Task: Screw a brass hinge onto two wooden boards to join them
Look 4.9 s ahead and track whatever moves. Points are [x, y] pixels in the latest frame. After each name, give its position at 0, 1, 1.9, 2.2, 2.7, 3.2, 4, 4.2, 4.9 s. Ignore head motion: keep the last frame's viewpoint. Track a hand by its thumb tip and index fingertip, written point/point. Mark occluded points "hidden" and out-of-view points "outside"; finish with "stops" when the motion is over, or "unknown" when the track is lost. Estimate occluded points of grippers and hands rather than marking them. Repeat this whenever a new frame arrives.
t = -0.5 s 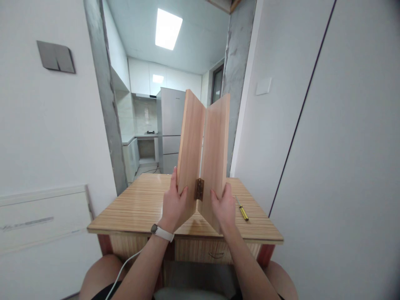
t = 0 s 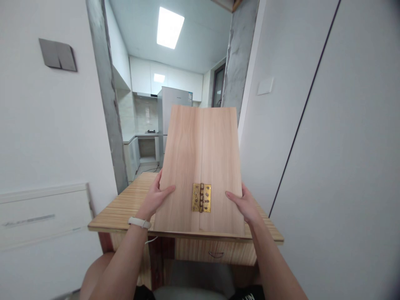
wooden boards joined by brass hinge: [201, 165] [206, 162] [199, 194] [198, 197] [197, 197] [197, 198] [206, 198] [217, 199] [233, 200]
yellow and black screwdriver: [242, 211] [242, 211] [242, 211] [242, 211] [242, 211] [237, 206] [234, 211] [249, 214] [272, 210]
left hand: [174, 185]/[166, 169] [184, 185]/[171, 164] [180, 199]/[178, 190] [180, 201]/[177, 192] unknown
right hand: [228, 192]/[231, 181] [221, 191]/[228, 188] [219, 202]/[218, 202] [217, 204]/[218, 204] [219, 203]/[226, 207] [237, 206]/[241, 207] [234, 211]/[239, 217] [248, 213]/[253, 220] [270, 210]/[275, 218]

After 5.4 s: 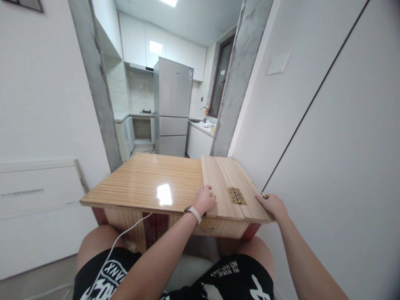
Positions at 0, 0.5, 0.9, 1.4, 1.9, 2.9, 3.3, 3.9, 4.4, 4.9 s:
wooden boards joined by brass hinge: [229, 183] [223, 182] [209, 180] [193, 178] [191, 178] stops
yellow and black screwdriver: [263, 195] [257, 195] [241, 193] [219, 190] [219, 186] [195, 167] [207, 172] [209, 192] stops
left hand: [214, 195]/[211, 189] [207, 193]/[205, 187] [191, 189]/[189, 184] [171, 186]/[169, 182] [171, 186]/[170, 182] [182, 185]/[183, 184] [181, 185]/[182, 182] [164, 194]/[165, 191] [158, 200]/[158, 196] [160, 201]/[159, 197]
right hand: [257, 196]/[262, 202] [251, 197]/[255, 200] [235, 195]/[239, 198] [215, 191]/[220, 196] [218, 189]/[219, 185] [196, 168]/[197, 160] [207, 173]/[209, 170] [209, 193]/[213, 196] [229, 210]/[228, 208] [229, 212]/[228, 208]

